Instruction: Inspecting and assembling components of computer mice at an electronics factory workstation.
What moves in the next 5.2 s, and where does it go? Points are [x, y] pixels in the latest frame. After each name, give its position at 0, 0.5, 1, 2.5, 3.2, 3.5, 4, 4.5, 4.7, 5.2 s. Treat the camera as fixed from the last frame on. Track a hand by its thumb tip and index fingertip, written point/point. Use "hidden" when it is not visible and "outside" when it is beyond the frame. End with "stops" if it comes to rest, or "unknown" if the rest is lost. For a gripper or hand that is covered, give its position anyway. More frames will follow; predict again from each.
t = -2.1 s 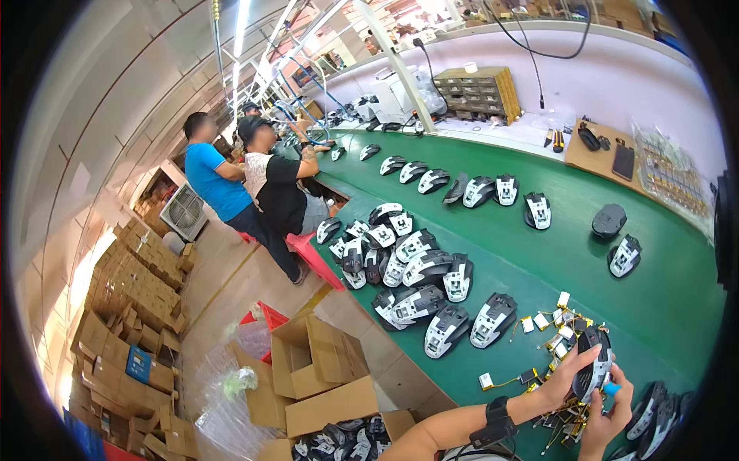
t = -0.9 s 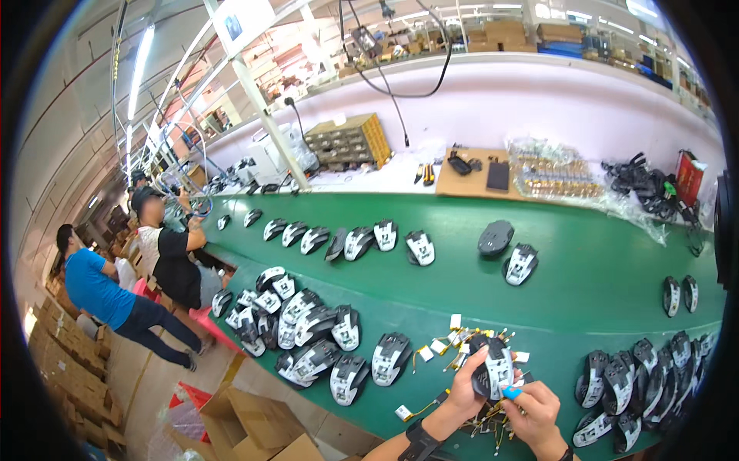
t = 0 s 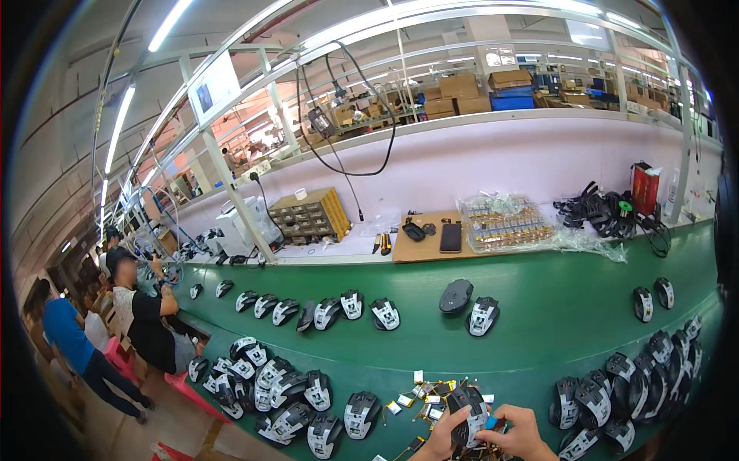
black and silver mouse: [469, 416] [467, 404] [465, 405] [471, 402] [475, 381] [523, 318] [555, 321] stops
black and silver mouse: [483, 316] [483, 316] [483, 316] [483, 316] [483, 316] [496, 314] [510, 311] [516, 286] [470, 320] [476, 358]
left hand: [463, 407]/[478, 400] [460, 386]/[475, 388] [482, 411]/[447, 379] [464, 387]/[474, 388] [464, 376]/[473, 370] [522, 301]/[519, 300] [527, 303]/[504, 281] [524, 297]/[507, 273] [476, 323]/[470, 293] [445, 431]/[457, 402]
right hand: [480, 432]/[493, 425] [493, 422]/[492, 411] [497, 414]/[496, 411] [495, 426]/[490, 417] [519, 405]/[517, 397] [470, 429]/[477, 411] [476, 427]/[480, 410] [483, 433]/[492, 409] [473, 431]/[473, 411] [491, 403]/[494, 389]

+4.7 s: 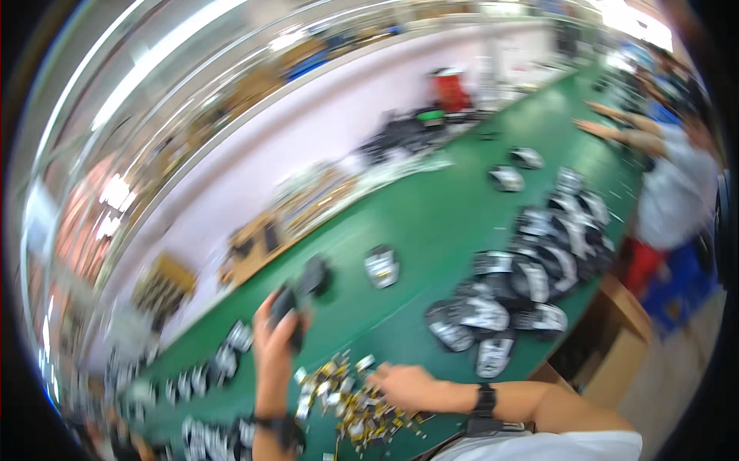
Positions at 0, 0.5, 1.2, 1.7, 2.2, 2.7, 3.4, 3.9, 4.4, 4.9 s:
black and silver mouse: [288, 318] [324, 340] [373, 366] [390, 376] [357, 392] [354, 387] [350, 386] [363, 393] stops
small silver battery with yellow wires: hidden [370, 367] hidden hidden [391, 386] hidden hidden hidden hidden hidden
left hand: [292, 318]/[280, 291] [341, 418]/[339, 386] [357, 371]/[359, 348] [381, 384]/[374, 353] [347, 399]/[348, 364] [334, 394]/[336, 368] [321, 391]/[331, 360] [329, 386]/[359, 372] [333, 385]/[363, 375] [336, 381]/[358, 371]
right hand: [389, 396]/[374, 379] [372, 370]/[365, 357] [400, 359]/[390, 344] [407, 358]/[400, 342] [385, 367]/[383, 347] [387, 387]/[385, 368] [390, 391]/[386, 376] [393, 401]/[373, 393] [395, 403]/[373, 395] [388, 402]/[367, 397]

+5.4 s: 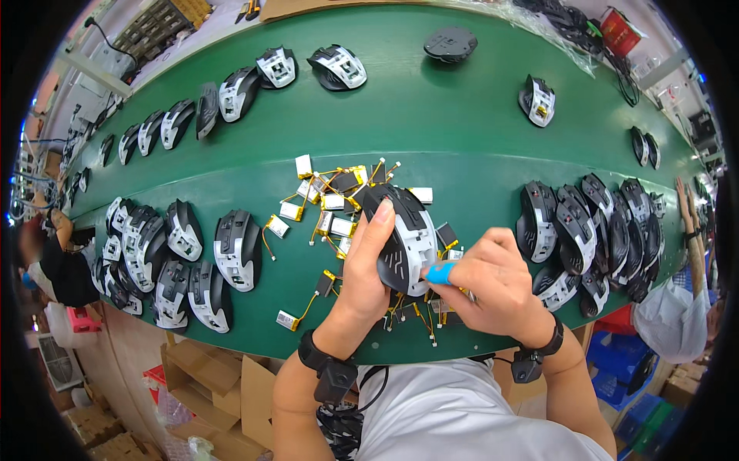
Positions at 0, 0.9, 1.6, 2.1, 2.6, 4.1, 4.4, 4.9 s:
black and silver mouse: [401, 239] [387, 231] [401, 229] [388, 230] [388, 231] [392, 233] [388, 228] [380, 229]
small silver battery with yellow wires: hidden hidden hidden [457, 262] [469, 216] [425, 268] [424, 263] [415, 274]
left hand: [372, 203]/[411, 203] [342, 206]/[405, 195] [369, 199]/[408, 197] [324, 212]/[395, 178] [333, 231]/[393, 186] [342, 212]/[400, 188] [345, 213]/[402, 195] [333, 224]/[384, 182]
right hand: [441, 282]/[444, 275] [431, 281]/[436, 273] [425, 289]/[445, 277] [440, 288]/[459, 256] [466, 237]/[473, 220] [423, 291]/[444, 271] [425, 287]/[438, 263] [422, 293]/[435, 274]

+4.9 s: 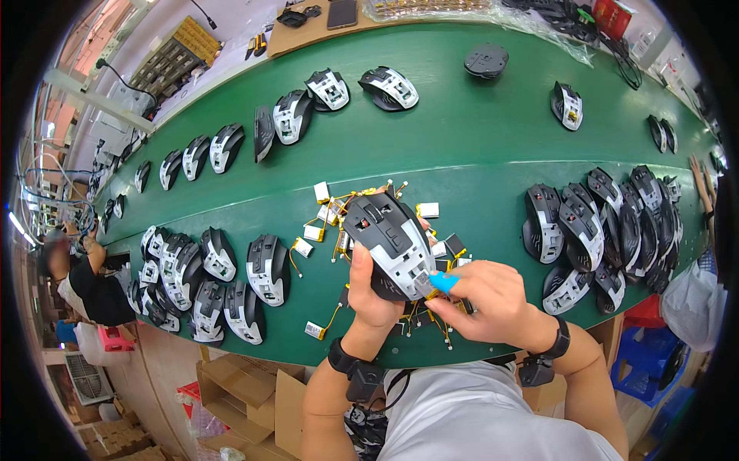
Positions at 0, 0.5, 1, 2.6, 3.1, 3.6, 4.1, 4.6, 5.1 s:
black and silver mouse: [390, 245] [428, 257] [424, 250] [399, 244] [388, 246] [381, 241] [428, 269] [555, 108] [569, 111]
black and silver mouse: [486, 61] [486, 61] [486, 61] [486, 61] [486, 61] [486, 61] [486, 61] [486, 61] [514, 72]
small silver battery with yellow wires: [425, 284] [444, 298] [443, 286] [419, 269] [410, 272] [415, 269] hidden hidden hidden
left hand: [348, 244]/[393, 204] [391, 245]/[436, 228] [389, 227]/[441, 223] [354, 227]/[410, 213] [339, 230]/[396, 204] [336, 240]/[383, 209] [440, 279]/[400, 209] [444, 259]/[436, 225] [467, 259]/[464, 241]
right hand: [433, 301]/[442, 282] [444, 308]/[466, 284] [450, 294]/[463, 282] [439, 300]/[436, 288] [438, 309]/[425, 291] [443, 297]/[429, 283] [445, 292]/[453, 209] [533, 100]/[546, 90] [525, 82]/[521, 59]

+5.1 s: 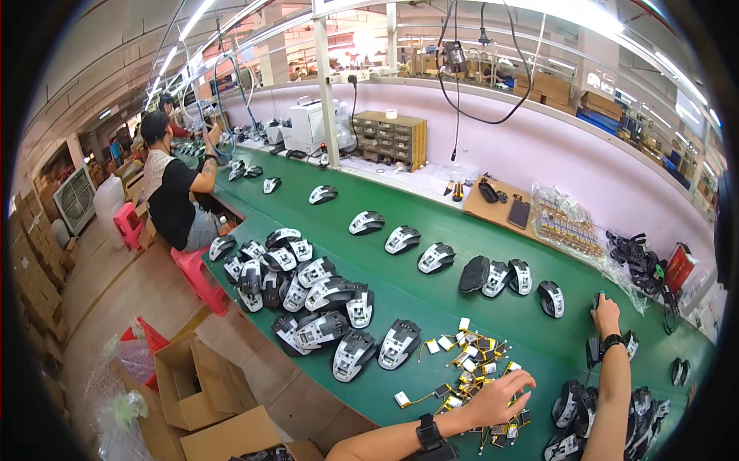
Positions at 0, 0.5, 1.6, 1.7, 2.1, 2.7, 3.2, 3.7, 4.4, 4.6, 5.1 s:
black and silver mouse: [599, 304] [525, 356] [514, 361] [514, 359] [529, 375] [534, 374] [538, 371] [531, 366] [522, 372] [519, 375] [516, 370]
small silver battery with yellow wires: hidden hidden hidden hidden [558, 383] hidden hidden [527, 390] hidden hidden hidden
left hand: [529, 395]/[532, 385] [533, 395]/[534, 353] [516, 376]/[521, 346] [516, 375]/[521, 346] [516, 396]/[533, 370] [509, 402]/[532, 383] [515, 397]/[534, 382] [507, 359]/[524, 353] [504, 354]/[519, 356] [502, 355]/[515, 359] [495, 352]/[510, 357]
right hand: [597, 314]/[603, 296] [541, 386]/[539, 362] [517, 395]/[524, 385] [521, 394]/[531, 383] [544, 384]/[555, 373] [534, 392]/[538, 374] [534, 390]/[534, 390] [534, 392]/[534, 391] [510, 412]/[520, 401] [506, 415]/[516, 404] [503, 414]/[517, 403]

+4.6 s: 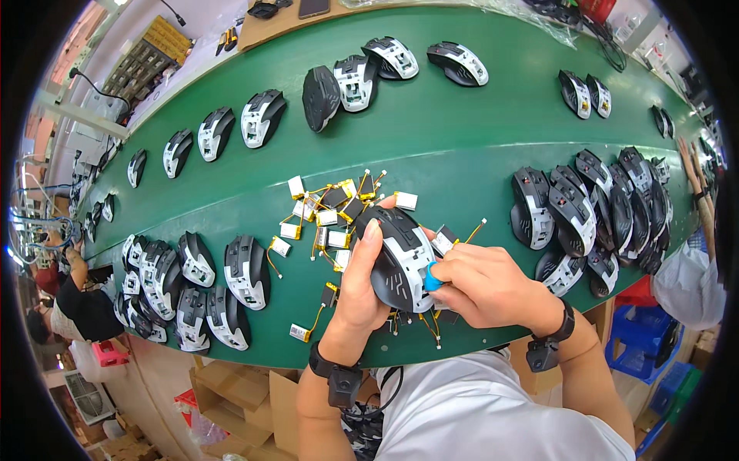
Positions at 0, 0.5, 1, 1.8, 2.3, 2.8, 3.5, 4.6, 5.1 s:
black and silver mouse: [397, 258] [390, 250] [391, 258] [379, 246] [379, 237] [403, 237] [409, 226] [409, 231] [394, 239]
small silver battery with yellow wires: hidden hidden hidden [449, 303] [448, 292] [462, 273] [465, 272] [481, 205] [456, 246]
left hand: [362, 219]/[400, 198] [352, 217]/[390, 200] [355, 231]/[388, 209] [328, 218]/[372, 190] [332, 213]/[370, 185] [384, 214]/[385, 187] [388, 204]/[395, 182] [386, 224]/[377, 182] [340, 219]/[374, 189]
right hand: [436, 295]/[438, 279] [430, 296]/[438, 277] [422, 312]/[441, 298] [453, 290]/[447, 264] [430, 295]/[433, 265] [449, 272]/[458, 266] [439, 270]/[446, 257] [469, 222]/[466, 186] [448, 262]/[464, 228]

